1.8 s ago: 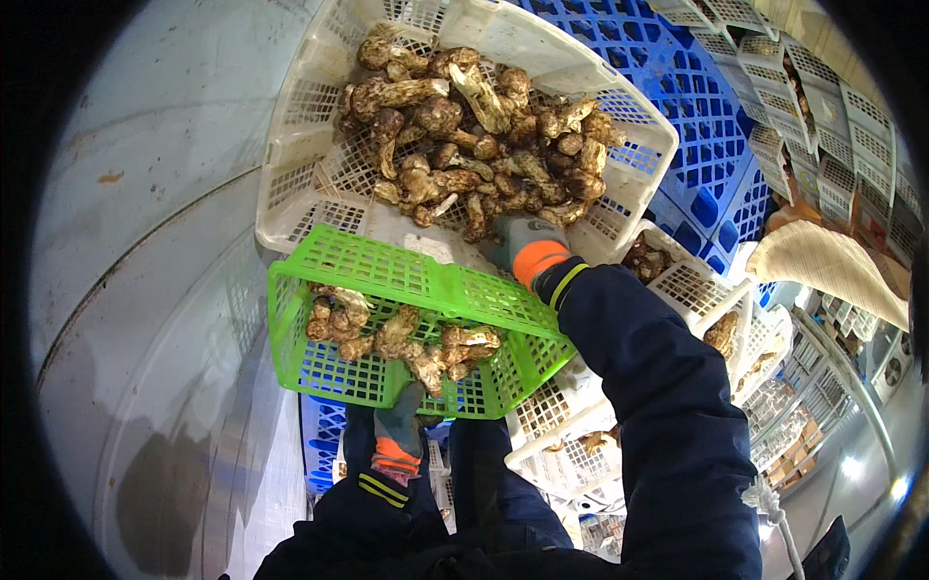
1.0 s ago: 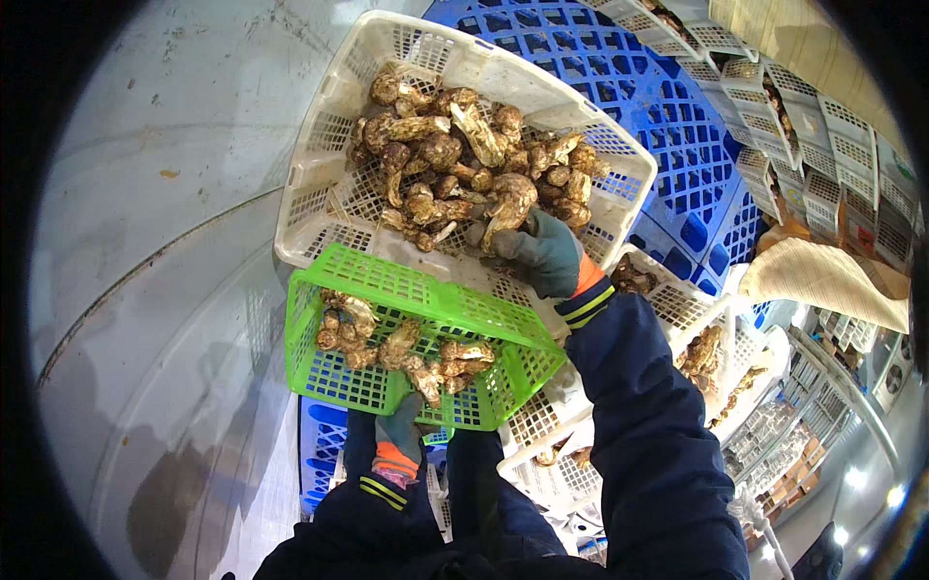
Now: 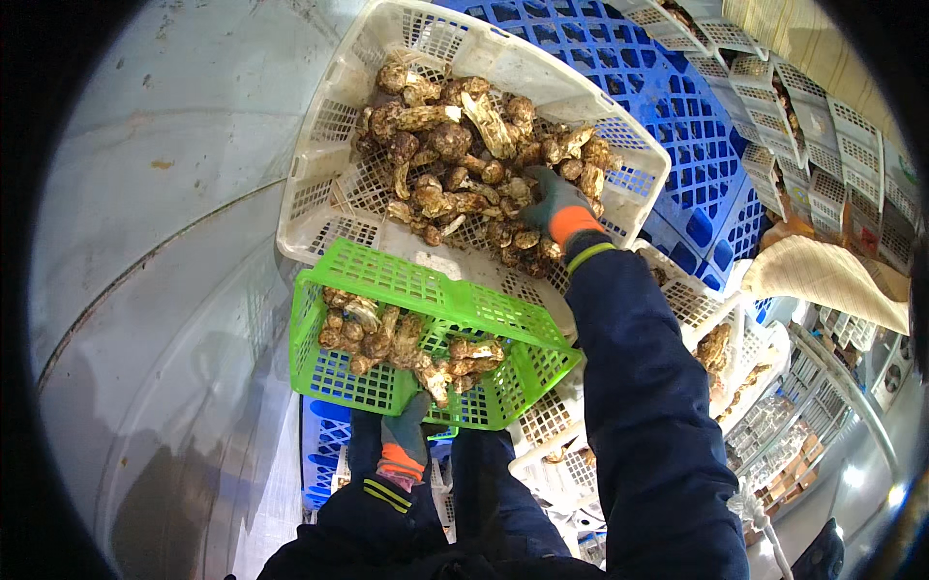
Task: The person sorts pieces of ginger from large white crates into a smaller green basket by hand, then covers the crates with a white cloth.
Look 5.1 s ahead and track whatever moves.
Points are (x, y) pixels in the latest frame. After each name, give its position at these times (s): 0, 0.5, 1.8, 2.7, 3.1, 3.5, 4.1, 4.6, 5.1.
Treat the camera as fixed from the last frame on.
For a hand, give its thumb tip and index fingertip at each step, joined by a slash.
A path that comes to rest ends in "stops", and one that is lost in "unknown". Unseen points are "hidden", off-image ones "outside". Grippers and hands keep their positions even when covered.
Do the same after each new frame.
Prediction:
thick brown ginger piece: (523, 188) (510, 246) (411, 204) stops
knobby tan ginger piece: hidden hidden hidden hidden hidden (586, 163) (531, 134) (523, 125) (523, 125)
right hand: (530, 212)/(531, 174) (537, 225)/(519, 206) (556, 178)/(575, 151) (554, 171)/(558, 151) (583, 154)/(585, 149) (608, 169)/(587, 151) (578, 157)/(564, 139) (540, 182)/(551, 152) (528, 192)/(517, 170)

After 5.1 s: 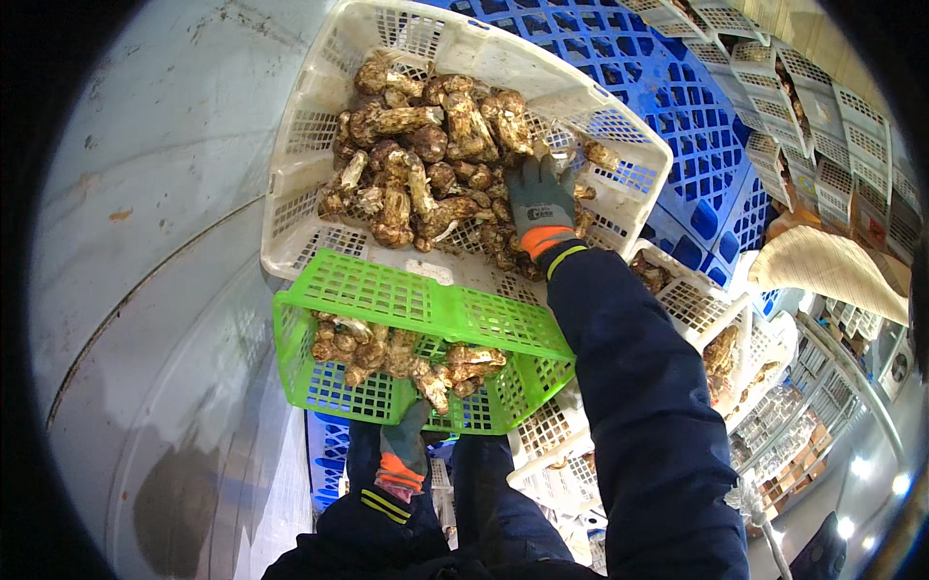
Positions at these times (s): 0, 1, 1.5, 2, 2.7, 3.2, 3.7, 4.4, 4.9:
ginger piece with a pale stem: hidden (503, 205) (414, 361) (430, 351) (433, 347) (433, 346) (435, 344) (431, 351) (428, 351)
round-headed ginger piece: hidden hidden hidden (531, 179) (541, 175) (506, 114) stops
slender tan ginger piece: hidden hidden hidden hidden hidden (561, 171) (566, 179) (566, 179) (538, 173)
right hand: (524, 191)/(512, 169) (520, 233)/(513, 220) (519, 286)/(524, 249) (536, 188)/(552, 175) (539, 190)/(546, 150) (562, 203)/(572, 177) (533, 244)/(529, 219) (524, 219)/(529, 190) (539, 192)/(553, 168)

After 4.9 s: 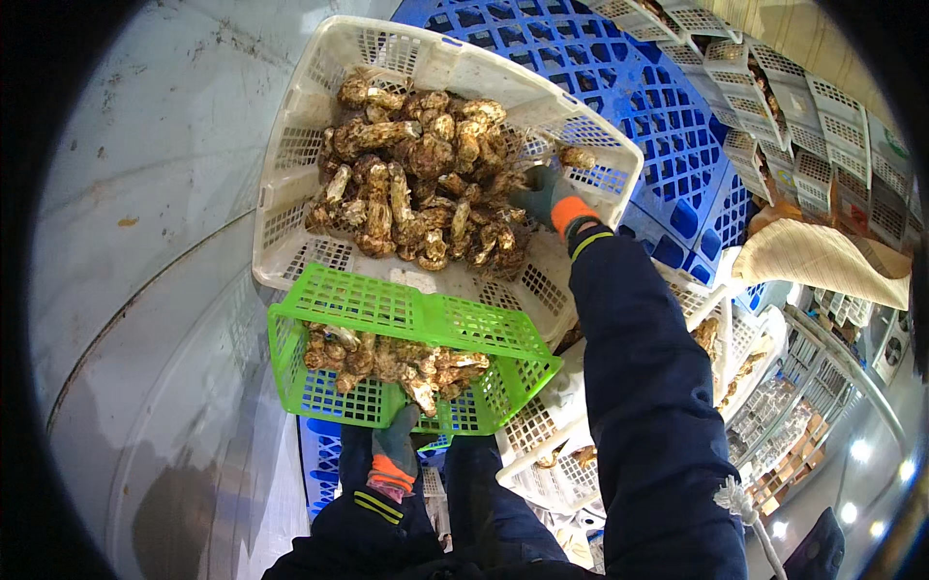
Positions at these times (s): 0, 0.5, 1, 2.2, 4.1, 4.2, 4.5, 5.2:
green plastic basket: (406, 352) (407, 352) (404, 353) (413, 366) (695, 424) (702, 415) stops
large white crate of ginger: (441, 171) (441, 171) (441, 171) (441, 171) (441, 171) (441, 171) (441, 171) (482, 152)
slender tan ginger piece: (515, 181) (502, 201) (453, 249) (453, 249) hidden hidden hidden hidden
left hand: (413, 412)/(408, 401) (409, 411)/(409, 399) (406, 410)/(409, 401) (403, 415)/(394, 397) (511, 415)/(496, 392) (458, 381)/(453, 374) (329, 295)/(333, 305) (303, 222)/(308, 204)
right hand: (517, 199)/(530, 175) (511, 229)/(503, 202) (532, 205)/(538, 185) (586, 278)/(561, 252) (642, 479)/(631, 473) (624, 497)/(606, 492) (555, 453)/(544, 430) (666, 175)/(662, 166)

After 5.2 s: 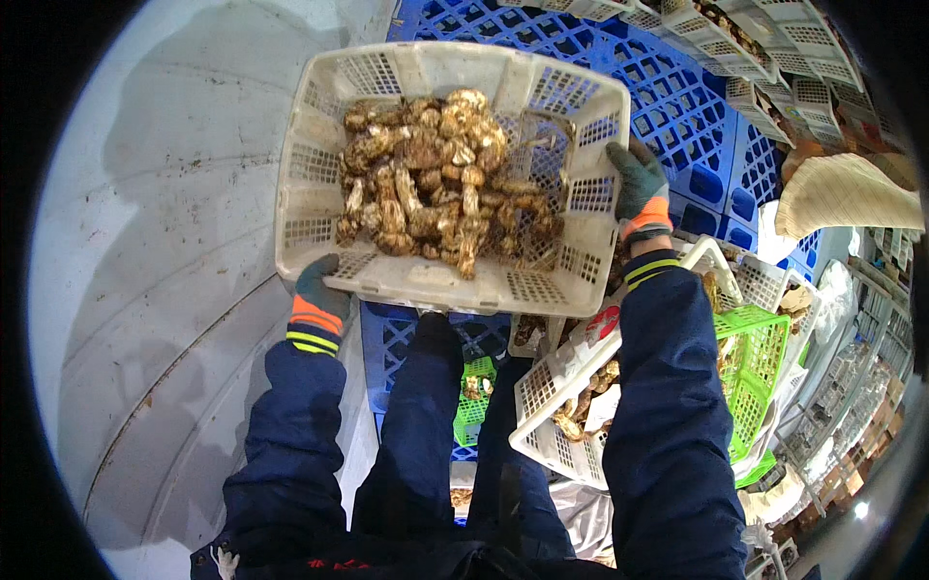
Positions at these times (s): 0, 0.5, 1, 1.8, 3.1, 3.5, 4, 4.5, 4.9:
green plastic basket: (740, 380) (740, 380) (740, 380) (729, 384) (452, 349) (444, 341) (444, 336) hidden hidden
large white crate of ginger: (453, 177) (506, 55) (520, 73) (504, 76) stops
capped ginger piece with a long stem: hidden hidden hidden hidden (445, 201) (429, 201) (403, 251) hidden hidden
stubby brown ginger piece: hidden hidden hidden hidden hidden hidden hidden (434, 190) (417, 205)
left hand: (339, 255)/(343, 241) (450, 103)/(428, 89) (422, 70)/(426, 83) (457, 351)/(470, 347) (430, 393)/(436, 384) (426, 388)/(430, 378) (429, 375)/(431, 364) unknown
right hand: (619, 146)/(622, 139) (609, 274)/(602, 239) (734, 422)/(767, 408) (674, 417)/(687, 402) (445, 242)/(455, 222) (426, 209)/(444, 197) (409, 247)/(398, 228) (433, 209)/(432, 184) (423, 215)/(413, 190)

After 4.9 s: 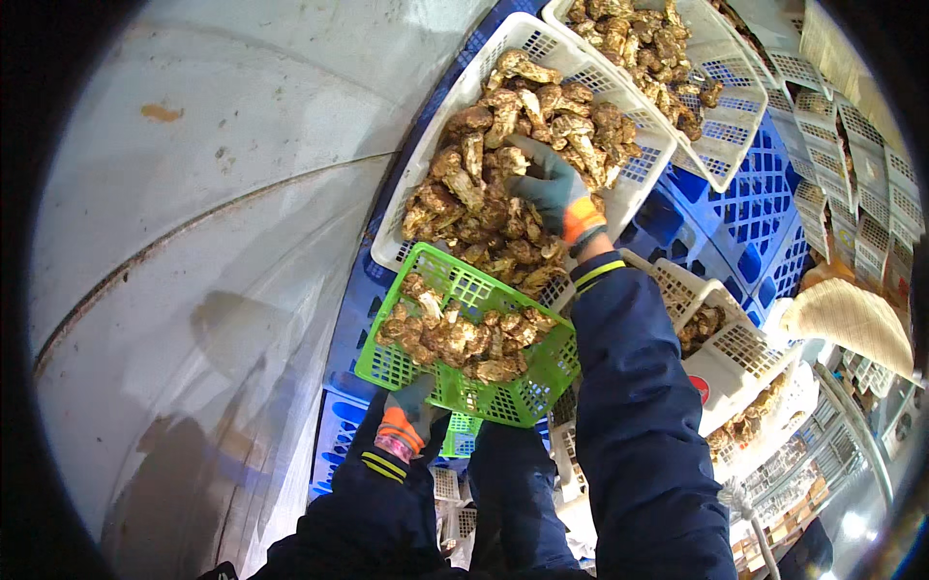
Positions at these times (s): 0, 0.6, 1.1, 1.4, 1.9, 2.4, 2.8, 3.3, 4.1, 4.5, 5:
stubby brown ginger piece: (507, 165) (481, 251) hidden hidden hidden hidden (447, 330) (445, 331) hidden hidden hidden
small brown ginger piece: hidden hidden hidden hidden hidden hidden hidden (526, 190) (479, 264) (454, 328) (450, 319)
right hand: (512, 181)/(507, 145) (477, 284)/(466, 244) (526, 170)/(540, 135) (572, 131)/(587, 98) (519, 226)/(525, 181) (540, 216)/(515, 205) (537, 262)/(539, 238) (522, 182)/(535, 171) (505, 293)/(494, 283) (504, 167)/(520, 140) (525, 167)/(523, 156)

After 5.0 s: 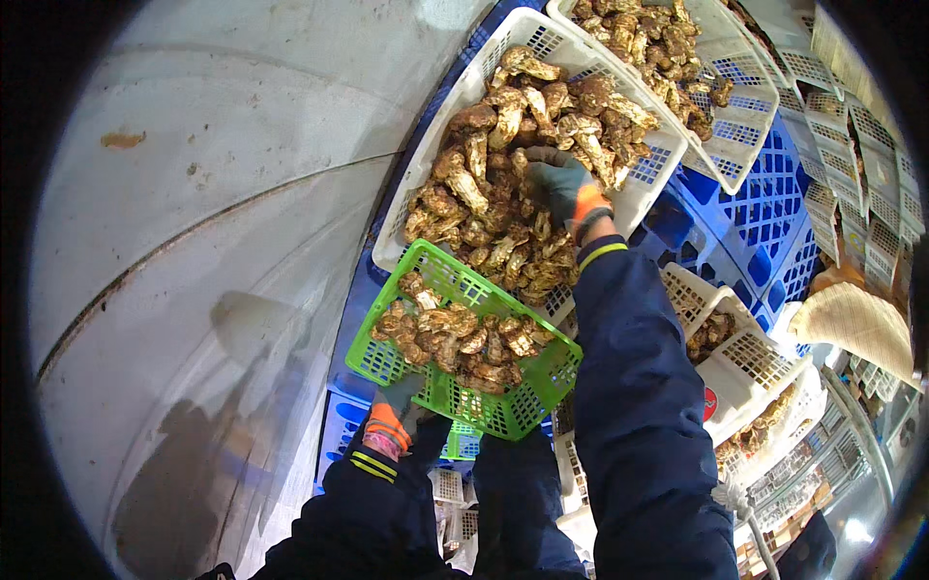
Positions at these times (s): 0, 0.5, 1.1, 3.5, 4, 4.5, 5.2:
thin ginger piece: (521, 167) (511, 229) hidden hidden hidden hidden hidden
white-tipped ginger piece: hidden hidden hidden (553, 191) (480, 255) (469, 274) (460, 291)
right hand: (536, 167)/(535, 156) (510, 236)/(506, 223) (505, 126)/(533, 124) (569, 185)/(564, 154) (481, 268)/(458, 228) (473, 205)/(481, 161) (493, 227)/(503, 182)

